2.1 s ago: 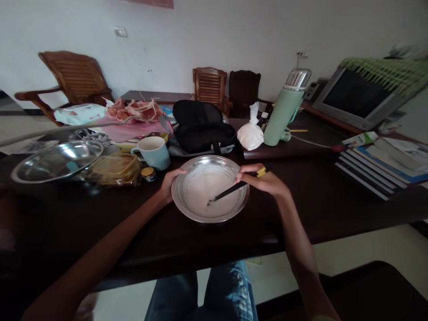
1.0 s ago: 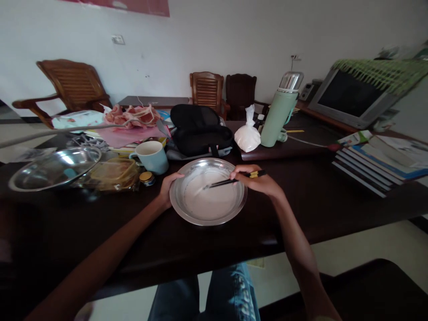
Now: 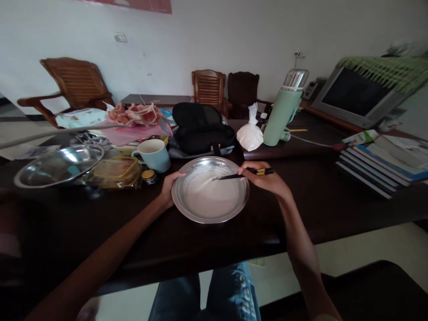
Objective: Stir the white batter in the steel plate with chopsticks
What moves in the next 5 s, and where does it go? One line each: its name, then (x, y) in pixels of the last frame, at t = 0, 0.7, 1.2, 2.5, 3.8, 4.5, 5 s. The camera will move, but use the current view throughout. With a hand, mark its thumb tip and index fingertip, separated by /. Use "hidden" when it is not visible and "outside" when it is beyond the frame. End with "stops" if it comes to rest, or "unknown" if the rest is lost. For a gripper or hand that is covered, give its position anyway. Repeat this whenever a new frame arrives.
pair of black chopsticks with gold bands: (243, 176) (252, 174) (236, 188) (231, 183) (231, 190) (241, 200) (234, 182)
right hand: (241, 174)/(240, 182) (242, 173)/(242, 181) (239, 178)/(239, 185) (237, 175)/(237, 183) (234, 181)/(235, 189) (239, 190)/(239, 194) (239, 184)/(246, 189)

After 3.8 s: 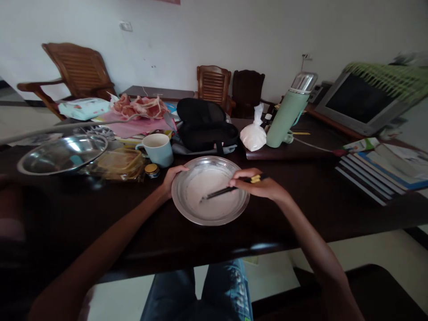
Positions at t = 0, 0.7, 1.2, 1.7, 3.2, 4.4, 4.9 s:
pair of black chopsticks with gold bands: (233, 188) (242, 198) (236, 180) (255, 176) (247, 199) (236, 193) (254, 199)
right hand: (237, 180)/(237, 187) (241, 188)/(241, 192) (241, 183)/(248, 187) (250, 178)/(259, 182) (254, 195)/(258, 198) (247, 199)/(248, 200) (249, 203)/(251, 204)

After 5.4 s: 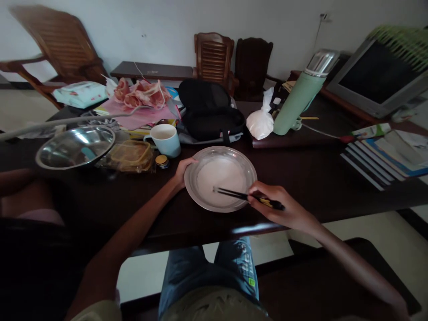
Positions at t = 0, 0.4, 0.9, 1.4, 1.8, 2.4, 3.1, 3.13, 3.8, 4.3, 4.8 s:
pair of black chopsticks with gold bands: (247, 197) (242, 190) (261, 183) (251, 192) (245, 189) (262, 181) (253, 164) (257, 165) (249, 162) (256, 177) (239, 169)
left hand: (197, 163)/(204, 161) (196, 165)/(205, 153) stops
right hand: (255, 200)/(254, 202) (252, 198)/(252, 200) (257, 184)/(264, 186) (255, 186)/(257, 190) (253, 187)/(254, 191) (257, 181)/(259, 185) (253, 163)/(254, 167) (253, 162)/(255, 166) (253, 162)/(253, 165) (255, 168)/(254, 173) (251, 165)/(248, 169)

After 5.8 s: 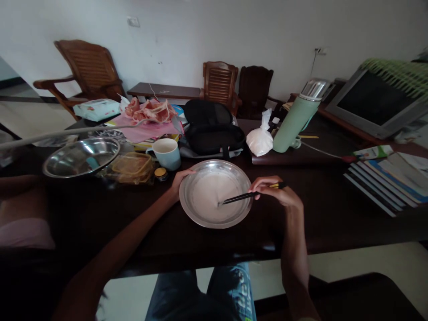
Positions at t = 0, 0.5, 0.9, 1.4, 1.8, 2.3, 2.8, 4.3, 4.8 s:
pair of black chopsticks with gold bands: (252, 193) (236, 189) (237, 185) (253, 183) (259, 185) (249, 194) (239, 192) (247, 183) (254, 181)
right hand: (250, 186)/(247, 190) (246, 187)/(242, 190) (247, 183)/(244, 187) (252, 181)/(250, 185) (255, 181)/(253, 186) (251, 185)/(250, 190) (249, 186)/(247, 189) (254, 181)/(251, 184) (257, 179)/(254, 181)

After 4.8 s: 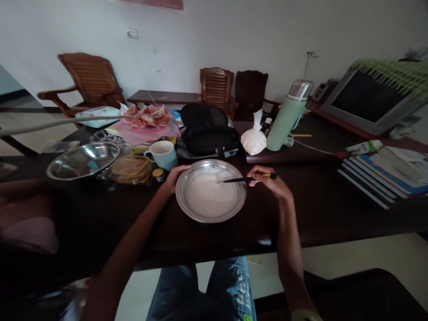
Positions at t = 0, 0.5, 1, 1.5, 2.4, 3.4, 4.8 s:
pair of black chopsticks with gold bands: (247, 178) (252, 183) (238, 190) (240, 180) (251, 188) (234, 192) (243, 194)
left hand: (192, 168)/(198, 165) (199, 162)/(206, 163) stops
right hand: (249, 176)/(248, 178) (248, 178)/(246, 182) (244, 182)/(242, 186) (246, 178)/(243, 182) (246, 182)/(244, 186) (243, 185)/(240, 190) (246, 187)/(243, 191)

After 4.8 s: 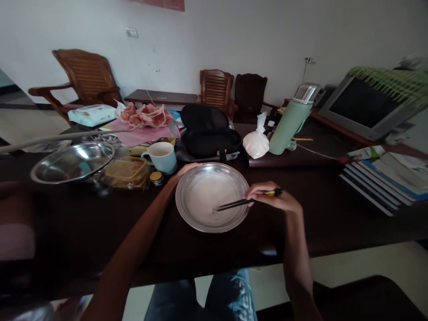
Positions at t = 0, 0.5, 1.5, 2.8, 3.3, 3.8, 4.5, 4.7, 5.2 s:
pair of black chopsticks with gold bands: (248, 201) (236, 185) (259, 199) (231, 197) (229, 200) (229, 186) (253, 178) (243, 193) (257, 187)
right hand: (251, 193)/(247, 197) (245, 188)/(240, 190) (255, 198)/(250, 198) (238, 202)/(235, 201) (238, 203)/(234, 203) (234, 188)/(232, 192) (256, 175)/(255, 180) (248, 189)/(247, 194) (257, 183)/(254, 187)

